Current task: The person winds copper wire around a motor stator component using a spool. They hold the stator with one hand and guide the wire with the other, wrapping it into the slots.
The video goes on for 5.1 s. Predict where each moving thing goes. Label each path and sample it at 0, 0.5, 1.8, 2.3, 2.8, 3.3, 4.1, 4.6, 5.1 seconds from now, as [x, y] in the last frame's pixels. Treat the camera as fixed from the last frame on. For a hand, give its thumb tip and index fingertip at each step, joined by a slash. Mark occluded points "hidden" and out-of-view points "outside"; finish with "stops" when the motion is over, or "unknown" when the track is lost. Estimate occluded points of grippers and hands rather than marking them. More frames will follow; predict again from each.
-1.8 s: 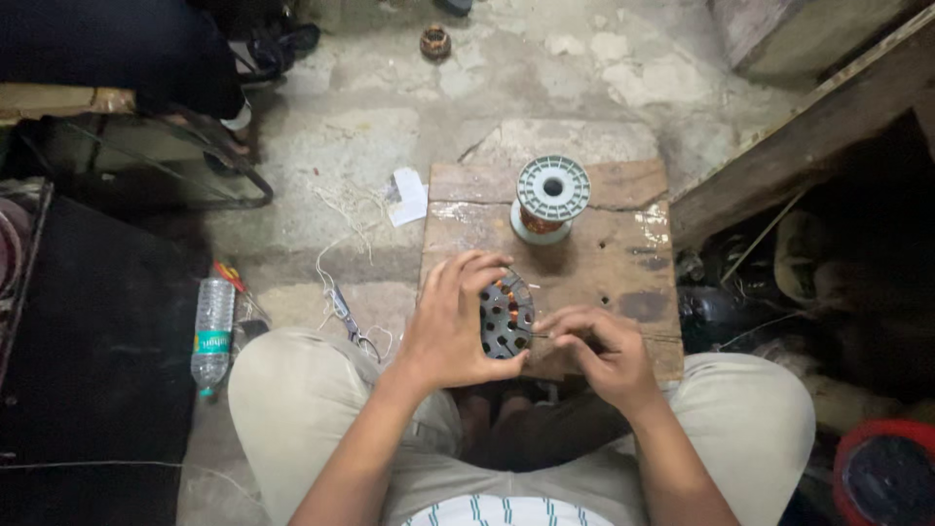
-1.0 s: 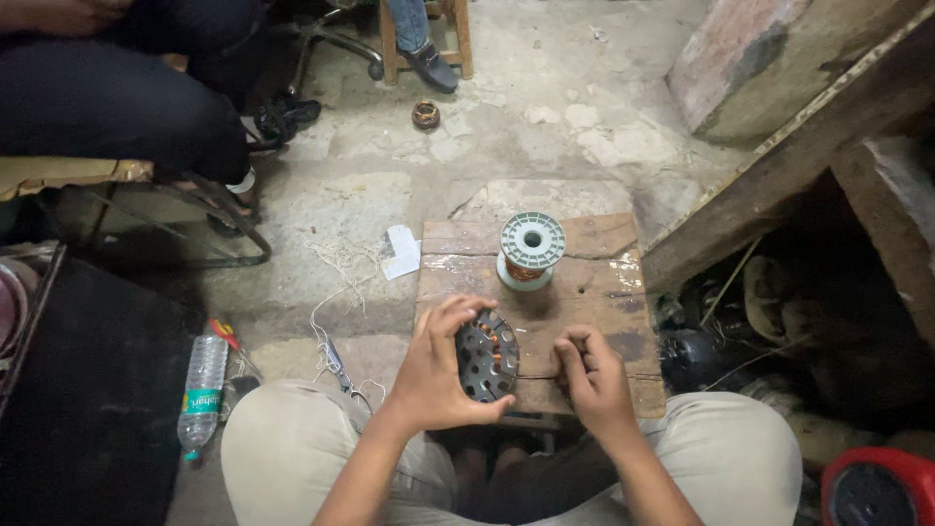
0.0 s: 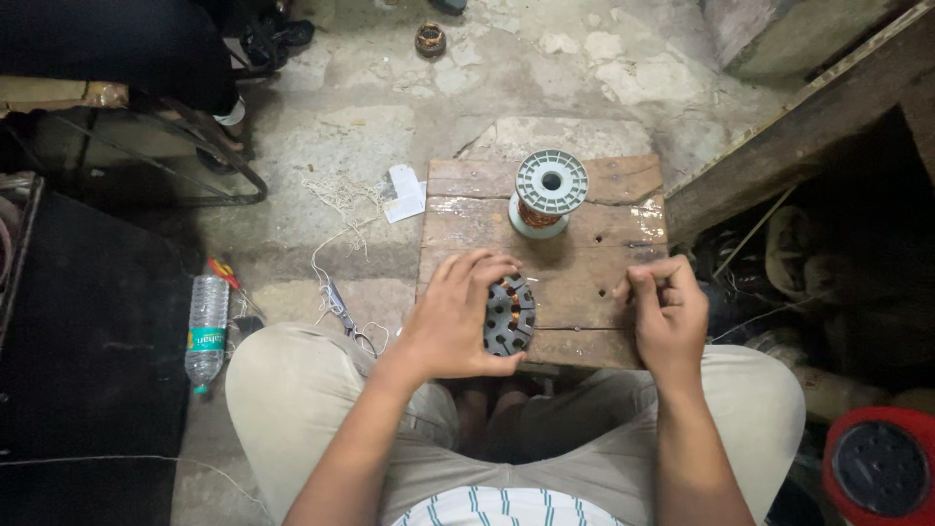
left hand: [520, 355]/[508, 264] [519, 355]/[509, 269] [518, 358]/[514, 272] [523, 357]/[510, 270] [522, 358]/[503, 275] [517, 356]/[507, 265] [520, 352]/[511, 266] [503, 257]/[483, 123] [565, 264]/[556, 217]
right hand: [636, 268]/[637, 277] [640, 286]/[645, 275] [525, 332]/[522, 315] [545, 332]/[546, 296] [548, 337]/[545, 322] [538, 344]/[532, 331] [536, 345]/[537, 331] [534, 341]/[535, 327] [539, 345]/[525, 328]

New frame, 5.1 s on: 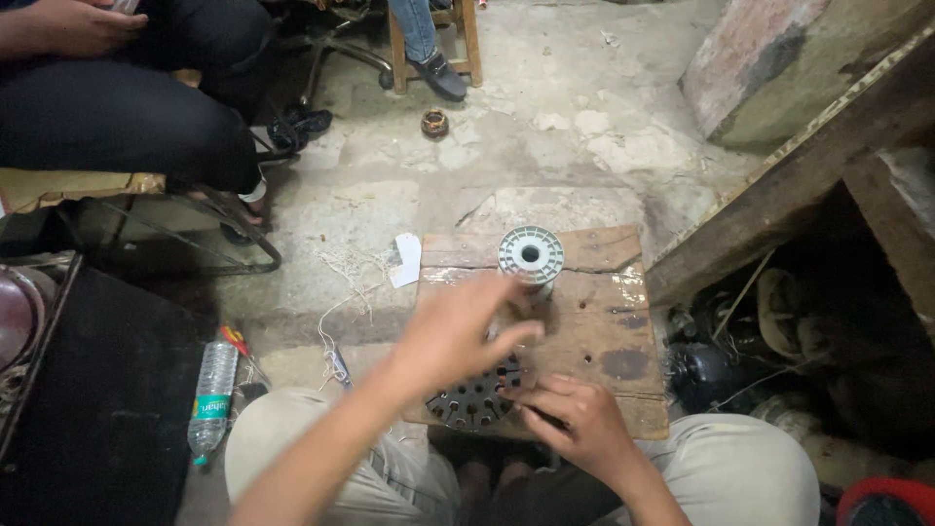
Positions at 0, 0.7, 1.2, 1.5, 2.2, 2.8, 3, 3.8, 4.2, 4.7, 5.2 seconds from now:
left hand: [542, 335]/[533, 289] [514, 435]/[503, 348] [515, 427]/[508, 350] [516, 428]/[508, 353] [514, 422]/[500, 343] [520, 419]/[485, 324] [512, 412]/[470, 322] [513, 426]/[493, 341] [514, 418]/[489, 333] [518, 415]/[489, 333] [510, 418]/[490, 337]
right hand: [526, 414]/[512, 396] [523, 415]/[508, 398] [528, 413]/[513, 394] [528, 414]/[516, 399] [523, 403]/[514, 389] [532, 405]/[527, 387] [534, 401]/[530, 387] [559, 369]/[557, 360] [576, 369]/[577, 362] [583, 365]/[586, 347] [512, 394]/[538, 409]

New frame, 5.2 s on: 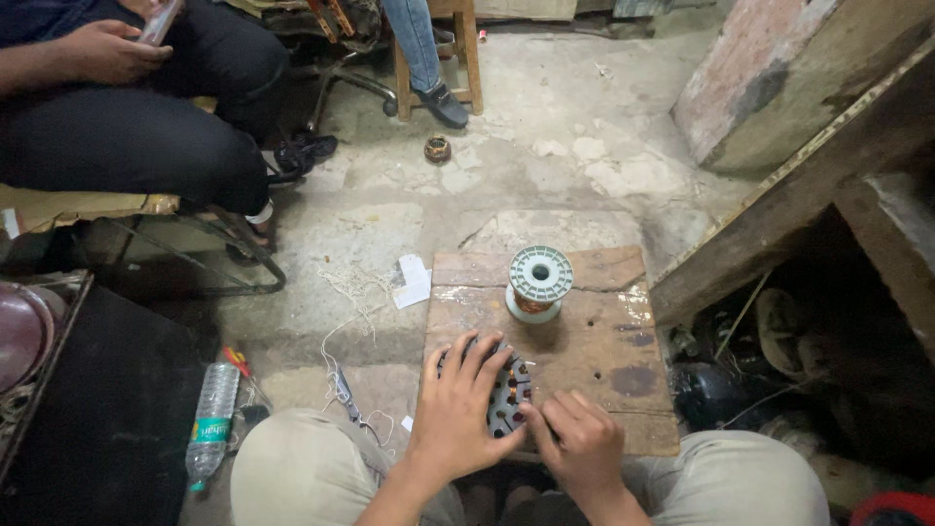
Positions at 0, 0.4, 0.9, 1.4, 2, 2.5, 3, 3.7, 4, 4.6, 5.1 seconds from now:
right hand: [524, 408]/[549, 422] [531, 398]/[544, 398] [519, 409]/[521, 388] [525, 413]/[540, 412] [537, 408]/[546, 410] [568, 386]/[572, 395] [577, 386]/[580, 399] [525, 403]/[526, 389] [534, 411]/[533, 399] [545, 411]/[547, 391] [561, 388]/[568, 373]

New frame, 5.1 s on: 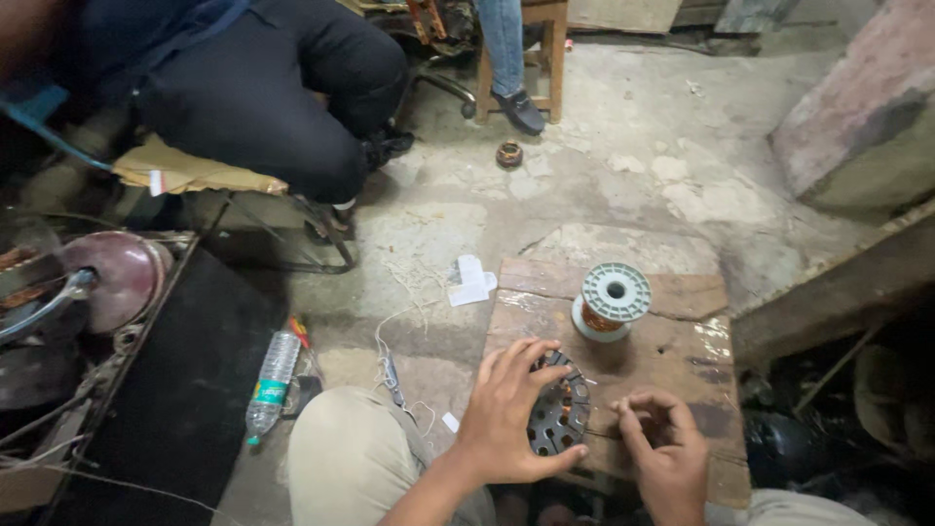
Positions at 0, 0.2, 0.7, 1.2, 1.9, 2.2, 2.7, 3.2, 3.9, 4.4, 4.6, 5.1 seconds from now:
left hand: [580, 450]/[563, 364] [584, 448]/[569, 365] [586, 435]/[564, 357] [584, 443]/[564, 357] [585, 429]/[558, 348] [586, 441]/[563, 355] [589, 447]/[564, 362] [589, 442]/[567, 357] [585, 439]/[556, 356] [588, 452]/[557, 354] [586, 455]/[563, 358] [586, 442]/[557, 355]
right hand: [625, 412]/[634, 398] [631, 404]/[638, 402] [617, 430]/[628, 416] [655, 385]/[670, 381] [674, 415]/[695, 401] [681, 404]/[680, 393] [613, 433]/[610, 391] [584, 430]/[589, 417] [591, 434]/[600, 430] [619, 410]/[613, 404] [623, 411]/[616, 404] [625, 426]/[614, 422]

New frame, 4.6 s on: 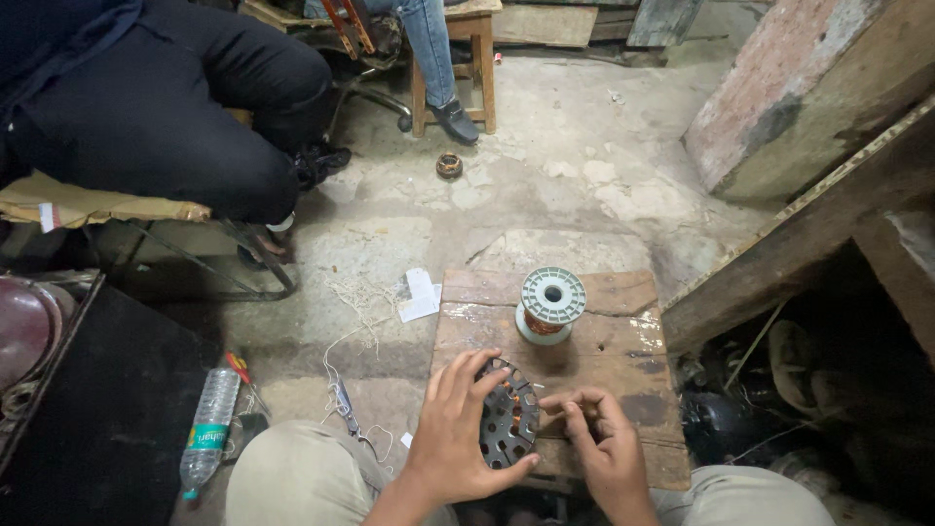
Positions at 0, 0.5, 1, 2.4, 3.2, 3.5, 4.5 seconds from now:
left hand: [533, 459]/[503, 366] [532, 447]/[498, 363] [536, 447]/[499, 362] [531, 437]/[494, 354] [532, 438]/[490, 352] [529, 443]/[488, 354] [531, 448]/[486, 361]
right hand: [568, 410]/[561, 404] [569, 425]/[560, 423] [563, 421]/[558, 417] [596, 408]/[587, 411] [578, 465]/[572, 465] [598, 426]/[592, 427] [541, 433]/[537, 404]

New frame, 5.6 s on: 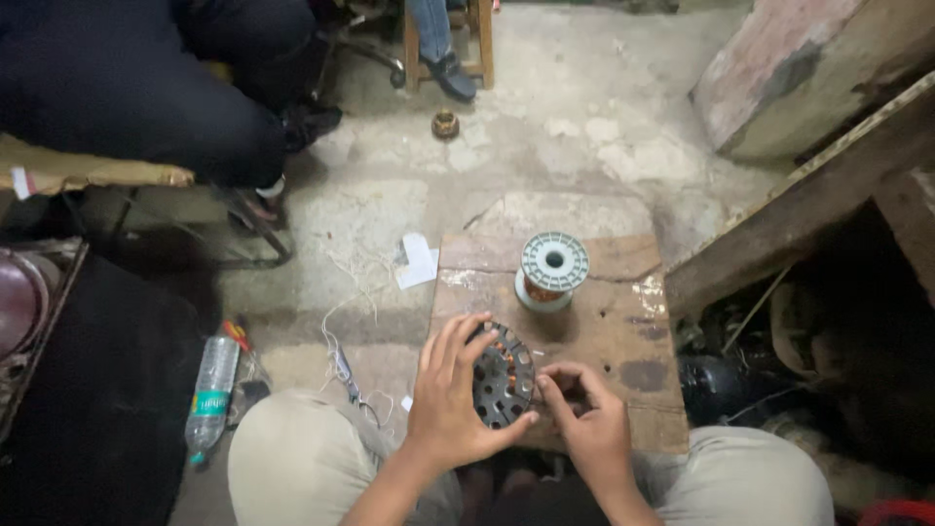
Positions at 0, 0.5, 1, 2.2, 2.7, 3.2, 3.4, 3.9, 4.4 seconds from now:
round grey slotted motor stator with copper windings: [492, 376] [491, 370] [497, 374] [505, 351] [503, 354] [500, 347] stops
left hand: [531, 410]/[490, 325] [531, 408]/[493, 325] [534, 411]/[499, 327] [540, 386]/[506, 308] [538, 391]/[506, 312] [536, 397]/[501, 304] [546, 389]/[496, 303] [550, 394]/[498, 305] [539, 391]/[494, 305]
right hand: [544, 380]/[545, 372] [543, 384]/[540, 380] [552, 369]/[547, 379] [563, 340]/[554, 351] [566, 359]/[557, 368] [586, 363]/[574, 375] [596, 361]/[582, 376] [583, 396]/[572, 406] [608, 372]/[595, 392]

